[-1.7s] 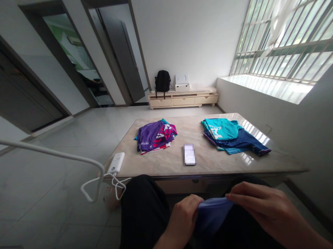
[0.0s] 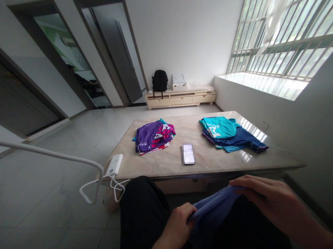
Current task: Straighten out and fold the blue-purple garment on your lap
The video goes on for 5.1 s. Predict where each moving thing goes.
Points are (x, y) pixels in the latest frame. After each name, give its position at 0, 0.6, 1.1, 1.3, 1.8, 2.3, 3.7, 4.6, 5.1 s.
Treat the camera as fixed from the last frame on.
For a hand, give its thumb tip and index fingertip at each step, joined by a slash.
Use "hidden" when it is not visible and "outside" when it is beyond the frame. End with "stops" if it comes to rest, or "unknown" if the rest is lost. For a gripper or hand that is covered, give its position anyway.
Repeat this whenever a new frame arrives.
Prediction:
blue-purple garment: (214, 211) (210, 204) (206, 199) (210, 199) (210, 196) (210, 195) (202, 192) (202, 190) (206, 192)
left hand: (199, 216)/(201, 220) (180, 211)/(180, 213) (167, 204)/(169, 207) (167, 217)/(173, 220) (164, 204)/(169, 206) (165, 202)/(165, 207) (152, 193)/(149, 202) (149, 190)/(151, 193) (142, 195)/(150, 196)
right hand: (238, 189)/(230, 185) (258, 173)/(252, 169) (256, 173)/(251, 170) (260, 173)/(254, 166) (264, 167)/(259, 161) (261, 169)/(259, 164) (262, 175)/(258, 170) (272, 173)/(264, 166) (274, 172)/(266, 167)

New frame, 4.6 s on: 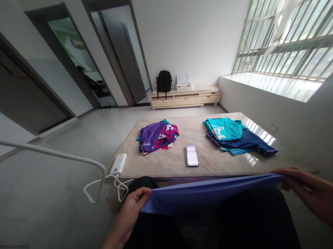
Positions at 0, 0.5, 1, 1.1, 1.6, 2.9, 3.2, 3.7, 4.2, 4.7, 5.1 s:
blue-purple garment: (207, 194) (211, 196) (228, 194) (229, 200) (215, 231) (218, 234) (218, 227) (218, 215) (215, 212) (212, 212) (209, 213)
left hand: (152, 191)/(154, 195) (146, 196)/(154, 198) (153, 188)/(156, 183) (157, 187)/(158, 184) (194, 199)/(190, 192) (210, 236)/(221, 209) (202, 233)/(211, 227) (189, 225)/(191, 223) (185, 210)/(190, 207) (173, 214)/(180, 209) (169, 217)/(177, 213)
right hand: (284, 180)/(274, 171) (285, 178)/(277, 172) (298, 192)/(295, 188) (293, 195)/(292, 191) (242, 219)/(238, 219) (222, 240)/(225, 221) (233, 211)/(242, 208) (243, 200)/(256, 202) (243, 198)/(254, 199) (241, 200)/(253, 201) (236, 205)/(249, 206)

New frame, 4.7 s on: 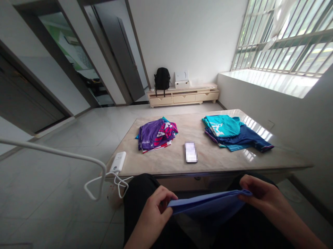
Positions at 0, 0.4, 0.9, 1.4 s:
left hand: (172, 208)/(178, 204) (168, 211)/(176, 207) (167, 216)/(179, 214) (173, 208)/(178, 207)
right hand: (237, 193)/(248, 194) (232, 198)/(245, 199) stops

